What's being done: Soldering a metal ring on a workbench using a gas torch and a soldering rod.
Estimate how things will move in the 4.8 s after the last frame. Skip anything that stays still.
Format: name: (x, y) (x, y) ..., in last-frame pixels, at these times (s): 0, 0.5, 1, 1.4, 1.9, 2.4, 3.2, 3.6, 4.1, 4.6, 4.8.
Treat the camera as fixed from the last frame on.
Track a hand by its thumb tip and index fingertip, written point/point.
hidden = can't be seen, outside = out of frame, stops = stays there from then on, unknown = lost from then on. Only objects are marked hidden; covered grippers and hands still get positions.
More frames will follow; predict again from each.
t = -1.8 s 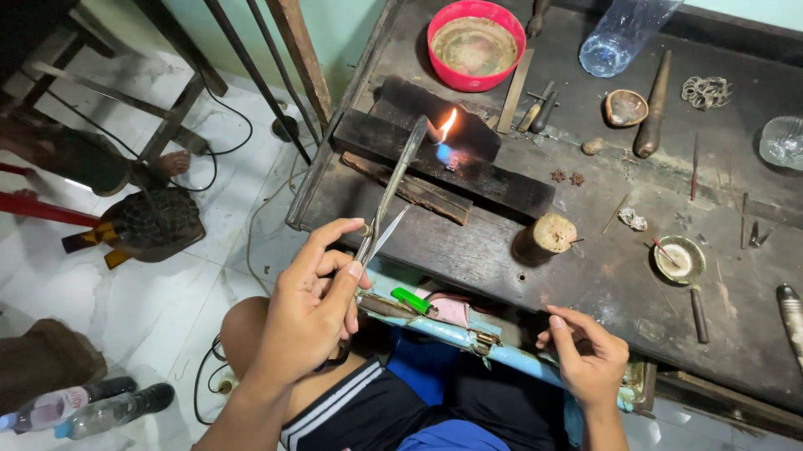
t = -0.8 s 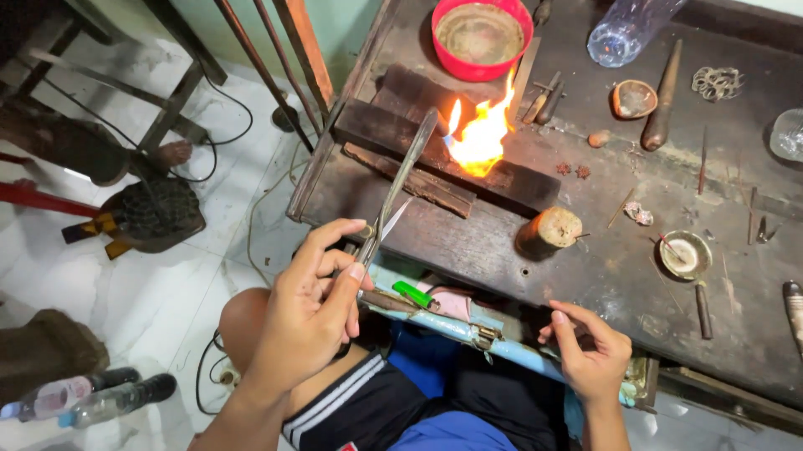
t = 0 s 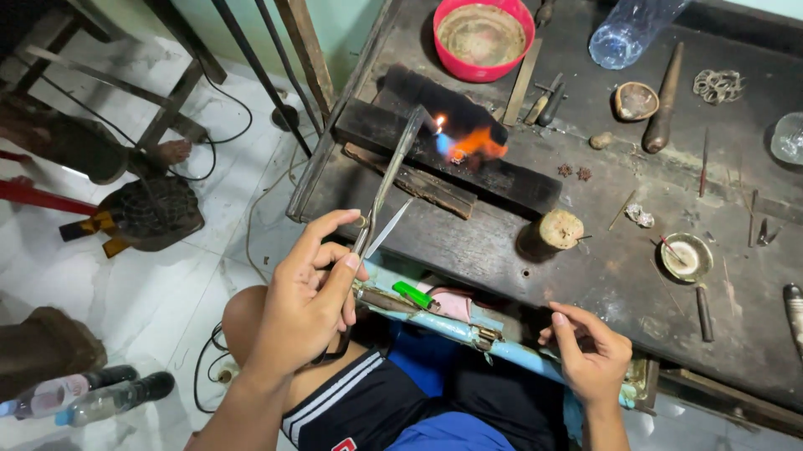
metal gas torch with black hose: (379, 204) (392, 210) (444, 237) (416, 226) (368, 205) (378, 208) (414, 223) (398, 216) (378, 218) (391, 219) (423, 236)
left hand: (351, 257)/(358, 215) (359, 271)/(366, 228) (404, 296)/(424, 260) (381, 282)/(397, 243) (346, 258)/(347, 220) (351, 268)/(354, 226) (379, 285)/(393, 248) (367, 275)/(378, 235) (351, 283)/(351, 241) (366, 279)/(368, 241) (391, 293)/(402, 260)

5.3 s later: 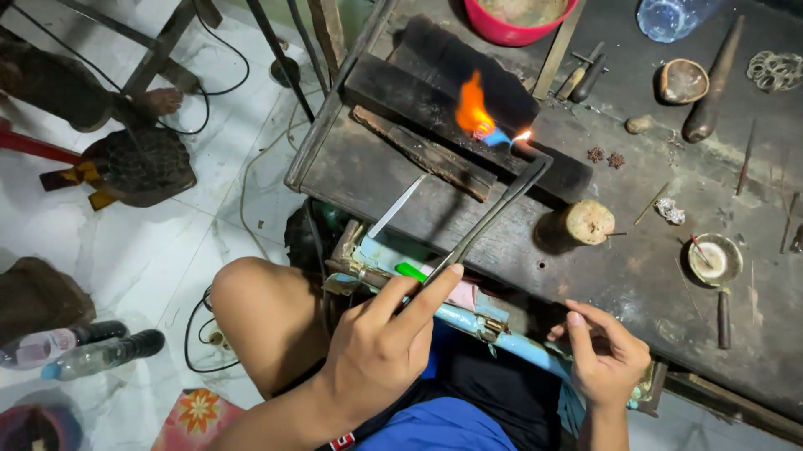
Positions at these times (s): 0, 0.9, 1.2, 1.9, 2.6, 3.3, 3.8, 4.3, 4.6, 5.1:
metal gas torch with black hose: (474, 234) (391, 206) (394, 205) (405, 208) (420, 215) (423, 216) (420, 213) (392, 196) stops
left hand: (417, 302)/(457, 271) (369, 272)/(366, 234) (371, 269)/(368, 229) (376, 274)/(378, 238) (388, 278)/(395, 242) (390, 278)/(400, 242) (387, 270)/(396, 237) (370, 253)/(370, 214) stops

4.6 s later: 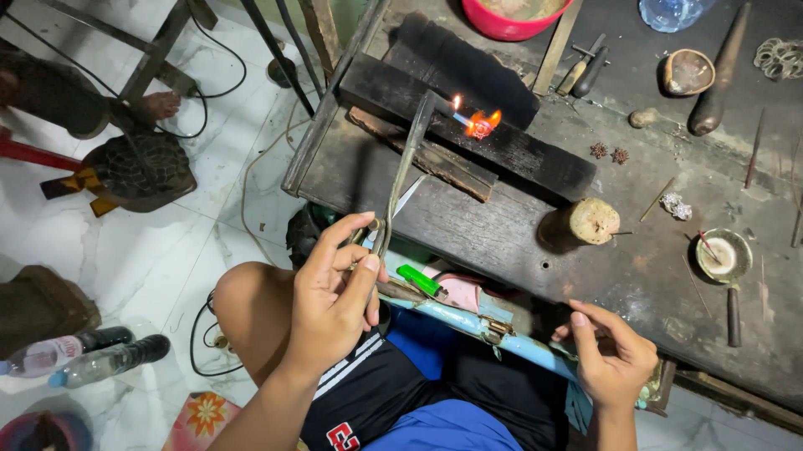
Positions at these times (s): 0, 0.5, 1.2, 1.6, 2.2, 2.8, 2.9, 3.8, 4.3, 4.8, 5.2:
metal gas torch with black hose: (393, 200) (396, 199) (421, 214) (413, 211) (410, 207) (409, 206) (408, 207) (428, 218) (503, 252) (497, 250) (494, 248)
left hand: (372, 258)/(372, 218) (374, 255)/(375, 220) (390, 276)/(392, 237) (385, 275)/(386, 235) (380, 274)/(381, 234) (379, 274)/(380, 236) (378, 273)/(381, 236) (397, 280)/(406, 246) (447, 319)/(488, 293) (452, 310)/(482, 291) (461, 308)/(459, 293)
right hand: (578, 312)/(572, 306) (577, 311)/(571, 305) (578, 312)/(572, 304) (579, 312)/(572, 304) (578, 311)/(573, 304) (578, 312)/(573, 305) (578, 312)/(572, 304) (577, 311)/(572, 307) (579, 312)/(573, 308) (579, 313)/(575, 307) (454, 362)/(475, 299)

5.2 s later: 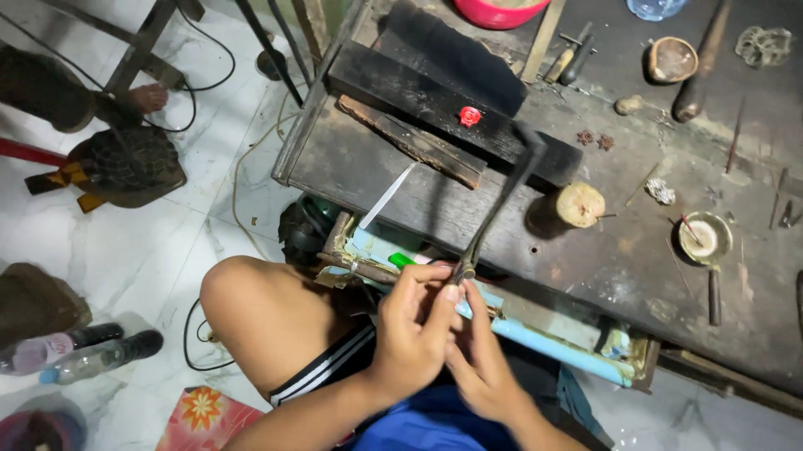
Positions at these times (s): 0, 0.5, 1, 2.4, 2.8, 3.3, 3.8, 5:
metal gas torch with black hose: (483, 233) (525, 262) (506, 262) (430, 224) (429, 218) (428, 216) (429, 214) (370, 116)
green lighter: (401, 261) (418, 283) (462, 216) (410, 253) stops
left hand: (452, 292)/(450, 277) (432, 293)/(417, 279) (463, 161)/(475, 216) (409, 281)/(407, 254) (408, 280)/(405, 250) (406, 277)/(404, 246) (407, 278)/(403, 250) (333, 162)/(350, 112)
right hand: (446, 346)/(466, 285) (478, 339)/(478, 297) (465, 344)/(458, 302) (527, 317)/(518, 304) stops

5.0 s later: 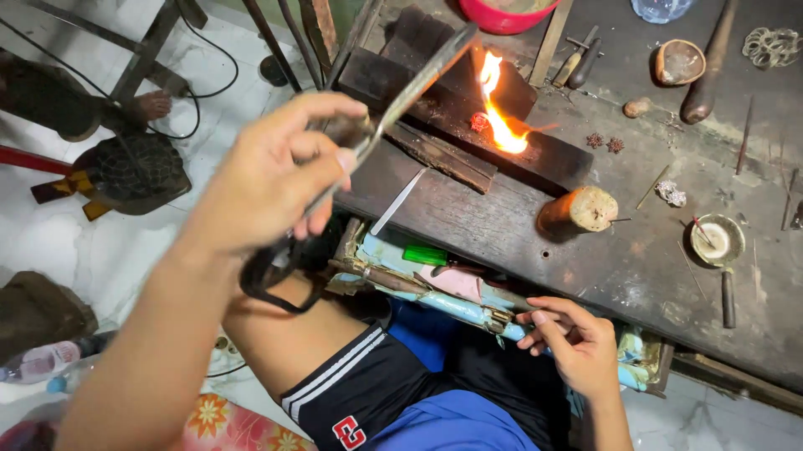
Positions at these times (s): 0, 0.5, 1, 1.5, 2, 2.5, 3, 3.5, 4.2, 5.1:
metal gas torch with black hose: (386, 119) (376, 92) (378, 85) (386, 104) (446, 218) (479, 227) (472, 220) (427, 202) (124, 51) hidden
left hand: (350, 165)/(366, 116) (347, 112)/(360, 78) (345, 108)/(361, 70) (344, 150)/(357, 104) (423, 280)/(423, 257) (442, 286)/(461, 267) (439, 282)/(457, 260) (411, 256)/(414, 224) (140, 72)/(92, 15) (403, 208)/(393, 194)
right hand: (538, 316)/(530, 305) (539, 316)/(530, 304) (539, 316)/(529, 303) (538, 316)/(529, 305) (536, 317)/(528, 304) (539, 316)/(531, 305) (539, 317)/(530, 306) (536, 329)/(531, 321) (552, 345)/(552, 338) (539, 336)/(545, 331)

